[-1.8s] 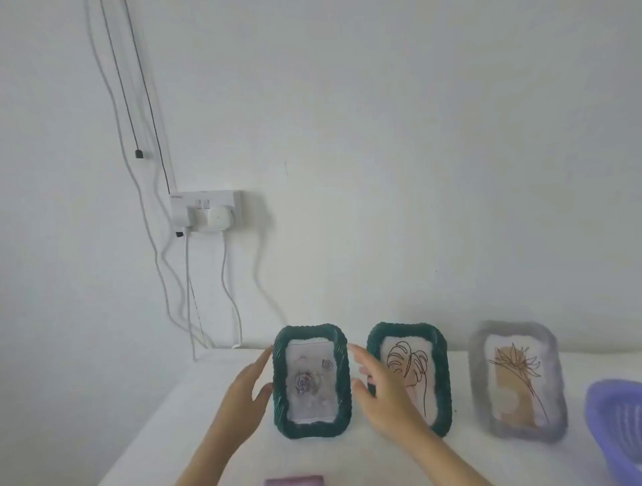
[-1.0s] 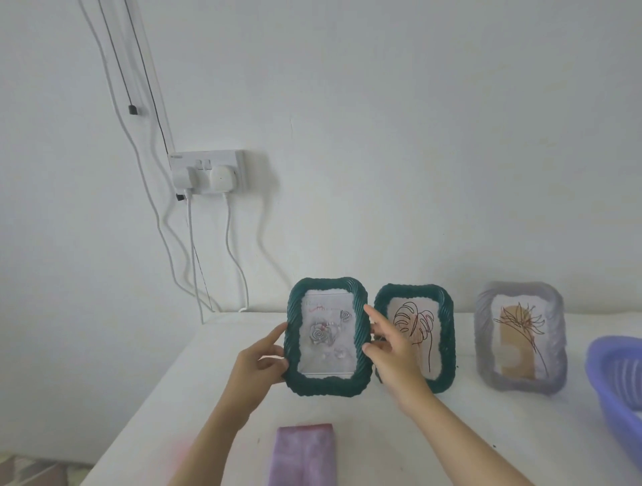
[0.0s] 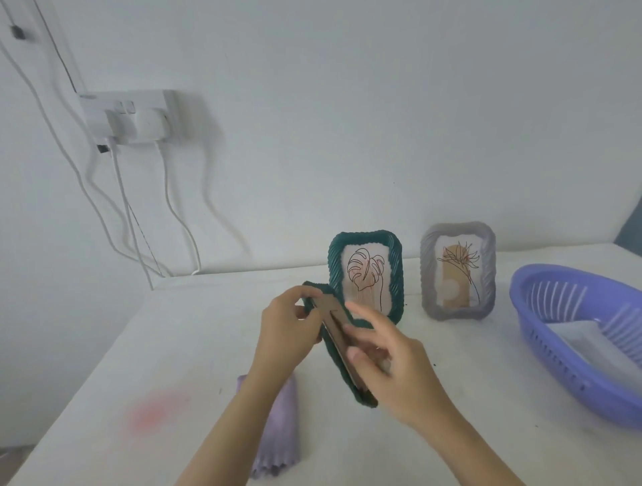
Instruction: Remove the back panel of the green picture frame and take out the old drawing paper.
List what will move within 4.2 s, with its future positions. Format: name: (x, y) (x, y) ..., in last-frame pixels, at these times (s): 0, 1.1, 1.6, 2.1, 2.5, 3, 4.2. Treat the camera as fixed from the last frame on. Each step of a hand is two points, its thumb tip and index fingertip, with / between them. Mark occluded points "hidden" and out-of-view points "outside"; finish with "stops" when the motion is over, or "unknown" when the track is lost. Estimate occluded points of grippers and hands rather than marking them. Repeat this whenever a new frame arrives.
green picture frame: (339, 344) (373, 397) (371, 403) stops
brown cardboard back panel: (339, 339) (370, 395) (368, 402) stops
left hand: (313, 310)/(325, 297) (327, 355)/(325, 339) (369, 434)/(332, 345) (370, 432)/(335, 340) (371, 434)/(336, 338) (369, 432)/(333, 336) (344, 468)/(345, 445)
right hand: (350, 348)/(342, 303) (400, 374)/(407, 341) (368, 412)/(380, 339) (369, 407)/(383, 338) (368, 407)/(380, 340) (368, 405)/(378, 334) (396, 474)/(405, 457)

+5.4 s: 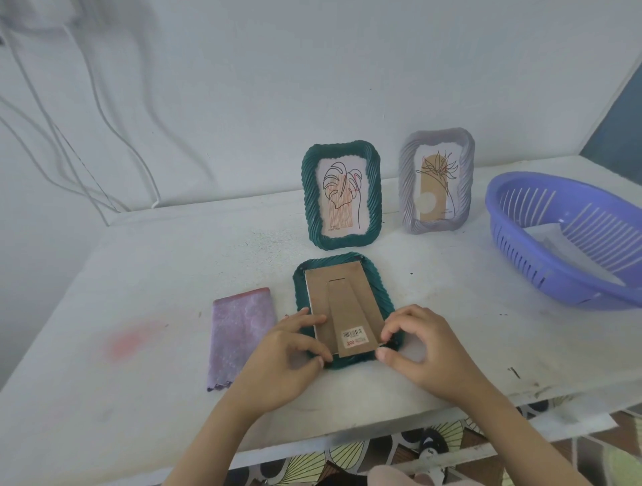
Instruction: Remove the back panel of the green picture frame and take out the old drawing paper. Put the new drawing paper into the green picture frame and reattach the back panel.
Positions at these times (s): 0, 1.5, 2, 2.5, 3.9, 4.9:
brown cardboard back panel: (345, 308) (342, 302) (341, 302) (265, 254) (253, 261) (253, 261)
paper with rose drawing: hidden hidden hidden (341, 309) (364, 275) (517, 270)
purple plastic basket: (571, 238) (571, 238) (571, 238) (571, 238) (571, 238) (627, 227)
left hand: (325, 357)/(339, 358) (345, 355)/(316, 283) (339, 322)/(334, 293) (257, 261)/(249, 245) (342, 293)/(345, 277) (495, 277)/(495, 259)
right hand: (376, 352)/(380, 342) (367, 297)/(362, 280) (374, 299)/(365, 283) (362, 313)/(363, 289) (399, 278)/(396, 268) (584, 228)/(562, 214)

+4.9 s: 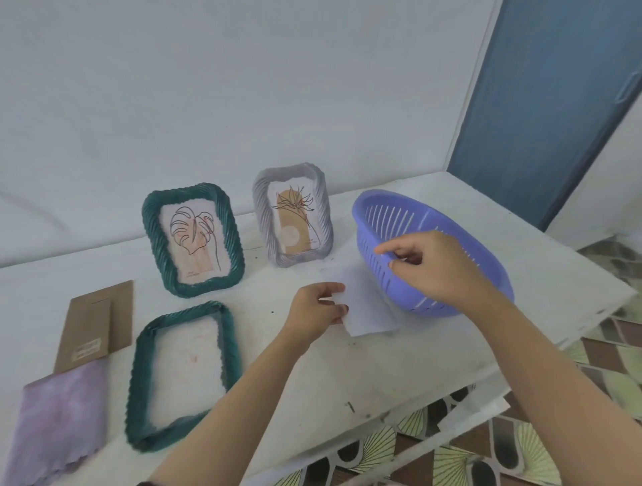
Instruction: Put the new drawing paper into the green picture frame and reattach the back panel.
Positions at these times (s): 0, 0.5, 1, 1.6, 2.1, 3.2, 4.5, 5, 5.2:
paper with rose drawing: (361, 299) (367, 311) stops
white drawing paper with rounded corners: hidden hidden hidden (415, 264) (428, 247) (219, 328) (188, 367) stops
purple plastic basket: (431, 253) (425, 262) (421, 265) (415, 267) (413, 261) stops
left hand: (342, 308)/(344, 289) (352, 308)/(351, 287) (392, 290)/(380, 259) (397, 290)/(384, 255) (400, 262)/(404, 235) (186, 320)/(185, 300) (149, 364)/(144, 340) (147, 356)/(141, 348) (156, 366)/(148, 347)
right hand: (391, 260)/(373, 248) (379, 290)/(361, 279) (419, 291)/(419, 266) (443, 251)/(429, 225) (455, 230)/(451, 205) (246, 315)/(238, 303) (209, 343)/(209, 329) (205, 342)/(209, 320) (205, 343)/(208, 320)

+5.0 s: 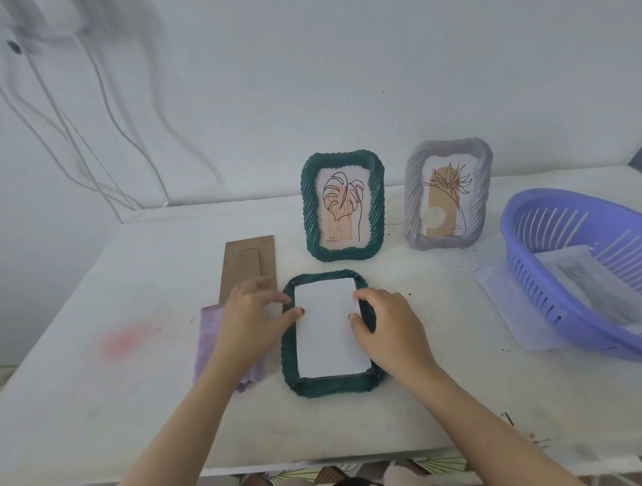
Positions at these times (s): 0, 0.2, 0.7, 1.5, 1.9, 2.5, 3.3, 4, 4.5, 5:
brown cardboard back panel: (248, 267) (248, 267) (248, 267) (250, 270) (250, 268) (245, 251) (325, 305) (339, 325) stops
white drawing paper with rounded corners: (331, 328) (324, 331) (313, 333) (274, 369) stops
left hand: (298, 309)/(292, 300) (304, 319)/(296, 300) (306, 321)/(301, 297) (254, 284)/(234, 264) (251, 276)/(234, 266) (234, 268)/(237, 237) (303, 317)/(296, 295) (299, 333)/(297, 306) (295, 335)/(297, 305) (298, 337)/(302, 307)
right hand: (352, 309)/(353, 288) (351, 310)/(352, 288) (352, 308)/(352, 290) (349, 311)/(352, 294) (348, 310)/(350, 292) (348, 310)/(350, 292) (353, 297)/(353, 271) (370, 317)/(363, 290) stops

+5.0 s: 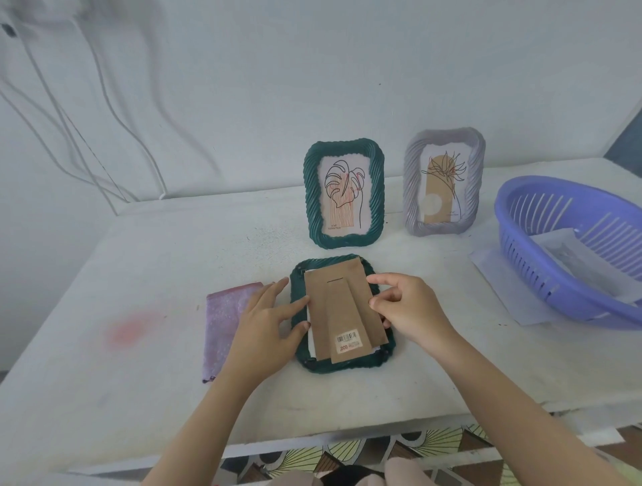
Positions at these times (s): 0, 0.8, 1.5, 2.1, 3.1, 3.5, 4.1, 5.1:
left hand: (306, 318)/(309, 290) (309, 334)/(309, 299) (320, 340)/(310, 301) (314, 334)/(314, 298) (314, 327)/(307, 293) (316, 313)/(305, 283) (321, 315)/(304, 278) (327, 316)/(306, 272)
right hand: (374, 297)/(365, 274) (368, 301)/(365, 282) (374, 298)/(365, 281) (383, 297)/(376, 278) (382, 296)/(371, 286) (375, 295)/(367, 271) (369, 293)/(368, 261) (369, 298)/(370, 252)

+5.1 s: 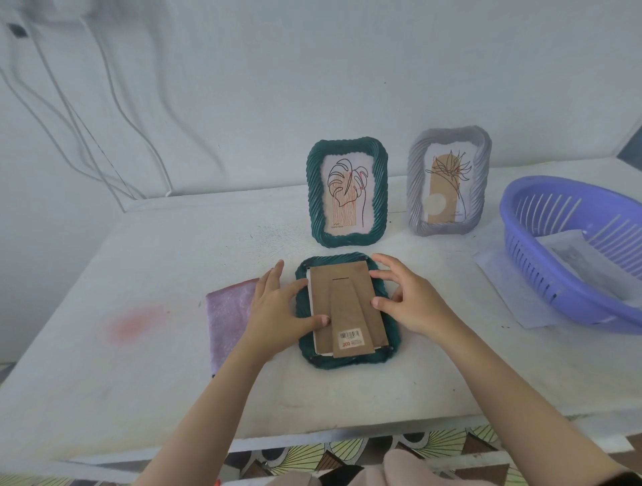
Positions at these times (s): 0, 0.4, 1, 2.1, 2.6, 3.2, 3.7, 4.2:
left hand: (327, 314)/(307, 271) (326, 315)/(312, 268) (313, 283)/(304, 252) (313, 283)/(314, 259) (314, 284)/(316, 260) (314, 284)/(315, 260) (313, 285)/(314, 260) (318, 358)/(325, 332)
right hand: (370, 298)/(371, 252) (362, 299)/(366, 252) (362, 279)/(364, 245) (359, 275)/(355, 253) (357, 278)/(353, 257) (359, 279)/(353, 259) (360, 276)/(356, 254) (375, 350)/(364, 316)

